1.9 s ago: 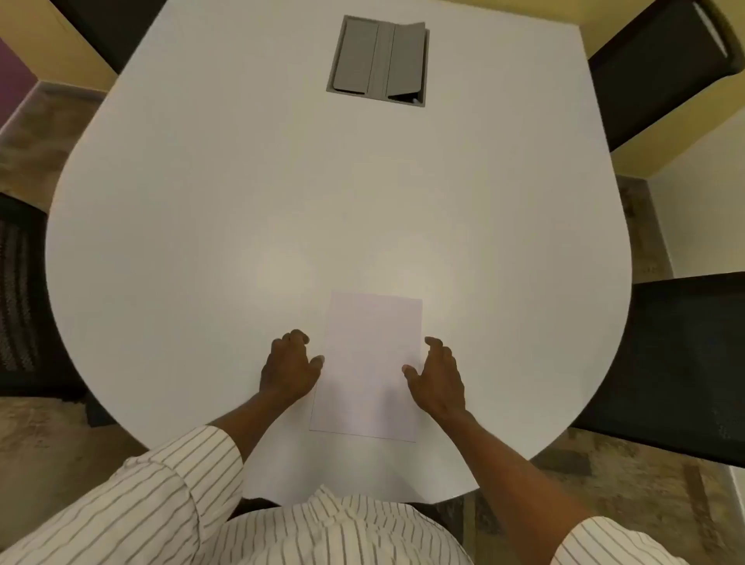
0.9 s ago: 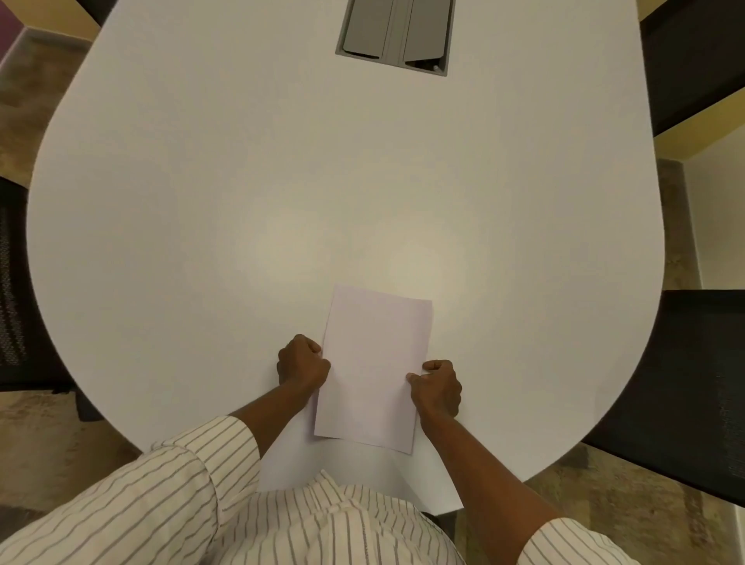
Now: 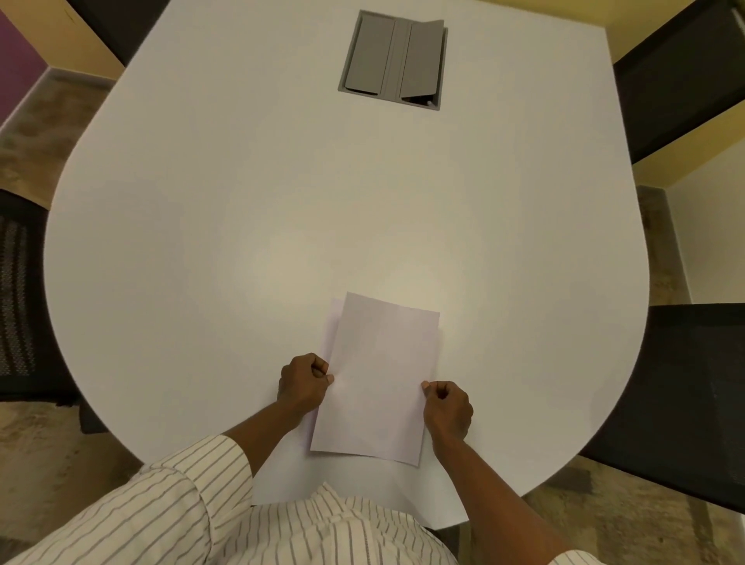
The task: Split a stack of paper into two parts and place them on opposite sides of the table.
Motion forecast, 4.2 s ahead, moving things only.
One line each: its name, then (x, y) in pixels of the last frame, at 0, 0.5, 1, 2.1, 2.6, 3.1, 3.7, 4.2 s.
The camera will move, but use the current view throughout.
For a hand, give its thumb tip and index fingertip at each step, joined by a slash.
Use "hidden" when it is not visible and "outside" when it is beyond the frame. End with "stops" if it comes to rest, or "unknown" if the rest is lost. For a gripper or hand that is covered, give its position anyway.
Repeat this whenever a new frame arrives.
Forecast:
white paper sheet: (378, 380) (364, 381) (292, 400) (190, 399) (158, 365) (133, 314) (166, 284) (177, 273)
left hand: (330, 379)/(326, 375) (314, 381)/(308, 378) (236, 386)/(228, 389) (112, 392)/(109, 394) (77, 348)/(74, 350) (66, 273)/(53, 278) (107, 244)/(105, 247) (126, 232)/(130, 233)
right hand: (427, 382)/(427, 394) (411, 387)/(417, 393) (335, 404)/(335, 408) (235, 416)/(243, 422) (190, 391)/(199, 401) (143, 346)/(146, 358) (164, 321)/(170, 332) (166, 310)/(163, 317)

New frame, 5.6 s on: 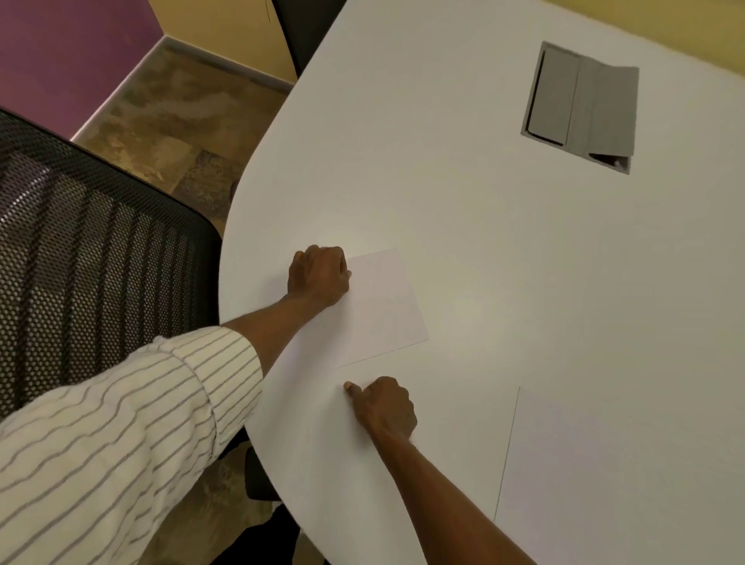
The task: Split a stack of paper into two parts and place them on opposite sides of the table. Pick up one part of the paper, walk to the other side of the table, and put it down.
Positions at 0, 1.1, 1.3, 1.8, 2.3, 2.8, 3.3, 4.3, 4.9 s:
white paper sheet: (565, 483) (565, 483) (565, 483) (565, 483) (558, 491) (554, 498) (565, 505) outside outside
left hand: (345, 269)/(339, 275) (402, 514)/(384, 507) (438, 526)/(418, 520) (514, 514)/(491, 504) (523, 507)/(499, 498) (516, 518)/(507, 516) (520, 525)/(507, 522) (458, 550)/(460, 553) outside
right hand: (348, 382)/(368, 400) (471, 543)/(475, 553) (527, 560)/outside (616, 543)/(624, 543) (596, 532)/(615, 532) (591, 537)/(603, 542) (616, 549)/(625, 555) outside outside

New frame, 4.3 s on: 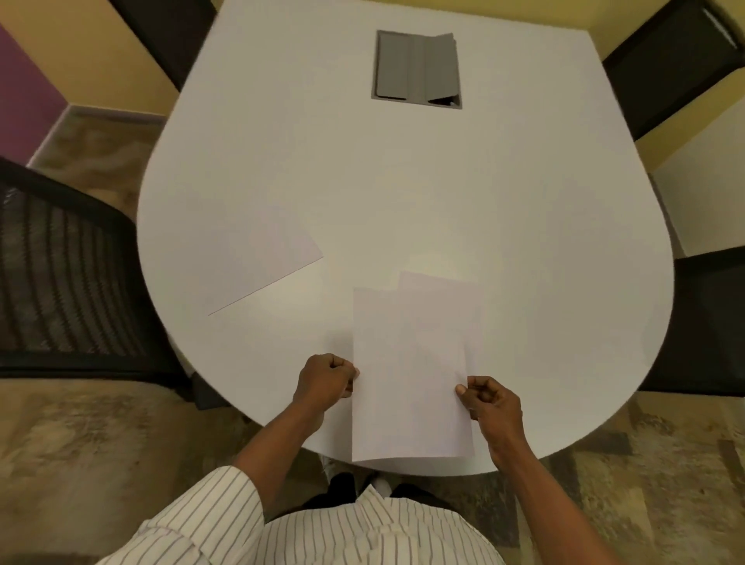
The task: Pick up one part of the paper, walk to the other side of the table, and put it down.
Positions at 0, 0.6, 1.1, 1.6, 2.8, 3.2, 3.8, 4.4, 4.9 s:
white paper sheet: (411, 374) (345, 434) (189, 552) outside outside outside outside outside outside
left hand: (351, 372)/(353, 373) (295, 476)/(286, 481) outside outside outside outside outside outside outside
right hand: (458, 389)/(463, 385) (402, 427)/(406, 426) (258, 521)/(270, 517) outside outside outside outside outside outside

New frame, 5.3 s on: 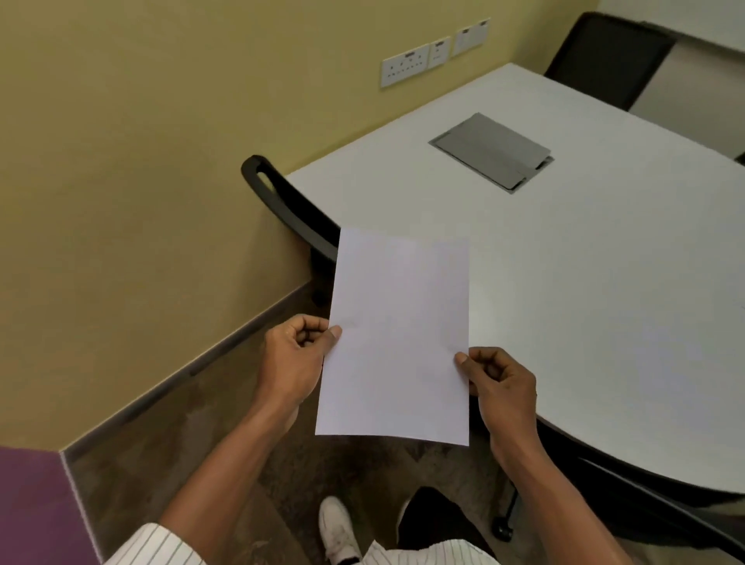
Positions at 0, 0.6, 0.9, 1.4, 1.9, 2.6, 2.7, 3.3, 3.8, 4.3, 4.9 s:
white paper sheet: (398, 337) (427, 210) (435, 183) (423, 177) (410, 207) (411, 225) stops
left hand: (333, 328)/(331, 331) (383, 185)/(378, 190) (396, 159)/(391, 163) (395, 149)/(390, 151) (392, 185)/(387, 186) (393, 206)/(390, 204) (393, 208)/(390, 206) (388, 212)/(384, 210) (389, 211)/(383, 209) (410, 198)/(401, 202) (453, 237)/(440, 238)
right hand: (460, 357)/(462, 359) (476, 236)/(477, 238) (478, 207)/(480, 209) (451, 201)/(454, 204) (427, 226)/(430, 230) (423, 240)/(429, 244) (422, 243)/(428, 248) (422, 251)/(427, 256) (423, 248)/(429, 258) (433, 250)/(436, 261) (478, 268)/(481, 276)

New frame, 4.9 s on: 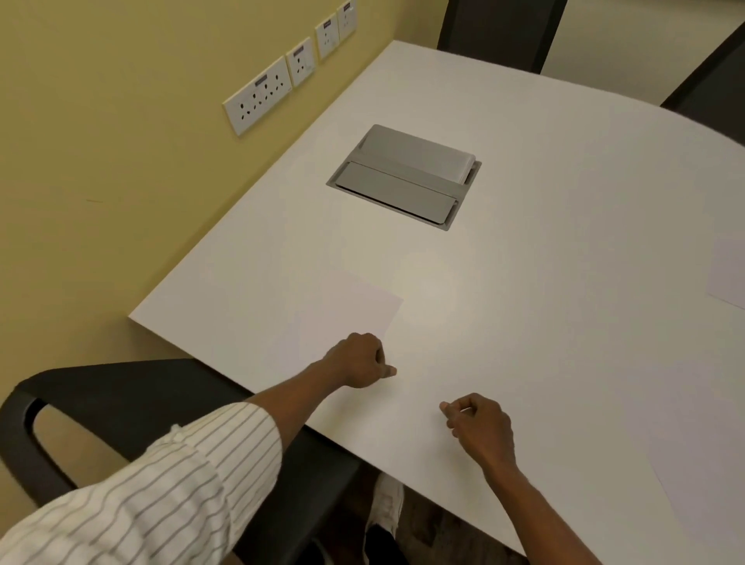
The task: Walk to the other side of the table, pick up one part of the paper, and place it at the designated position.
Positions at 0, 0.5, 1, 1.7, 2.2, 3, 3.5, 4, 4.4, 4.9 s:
left hand: (395, 369)/(377, 371) (430, 479)/(411, 465) outside outside outside outside outside outside outside outside
right hand: (441, 403)/(449, 415) (462, 489)/(468, 498) outside outside outside outside outside outside outside outside

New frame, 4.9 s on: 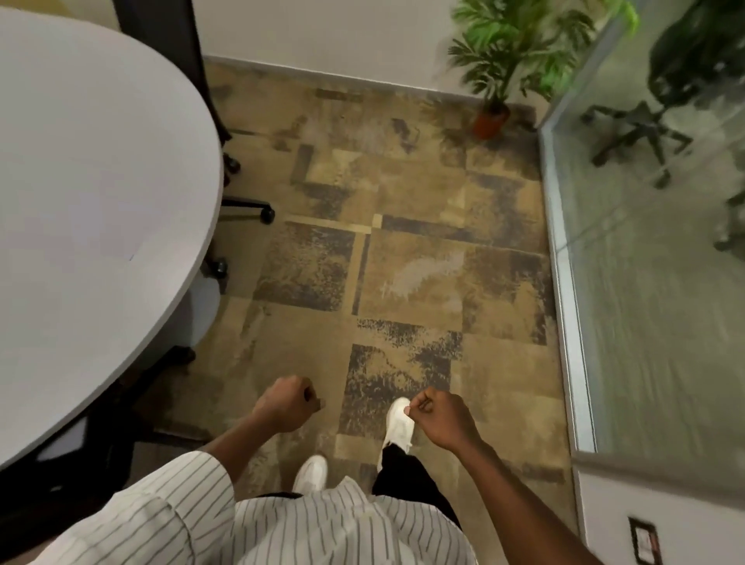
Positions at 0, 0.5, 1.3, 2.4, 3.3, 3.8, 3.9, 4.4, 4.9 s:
white paper sheet: (72, 219) (72, 219) (72, 219) (72, 219) (72, 219) (95, 197) (94, 199) (86, 189) (89, 139)
left hand: (318, 401)/(306, 408) (334, 333)/(326, 344) (249, 249)/(242, 261) (171, 190)/(176, 199) (96, 229)/(80, 254) (98, 222)/(82, 252) (97, 224)/(84, 251) (95, 218)/(80, 218) (101, 165)/(98, 168)
right hand: (406, 410)/(414, 413) (407, 308)/(416, 309) (292, 198)/(301, 197) (176, 147)/(180, 147) (115, 167)/(122, 164) (117, 174)/(119, 166) (118, 175)/(118, 166) (121, 167)/(108, 160) (116, 118)/(108, 115)

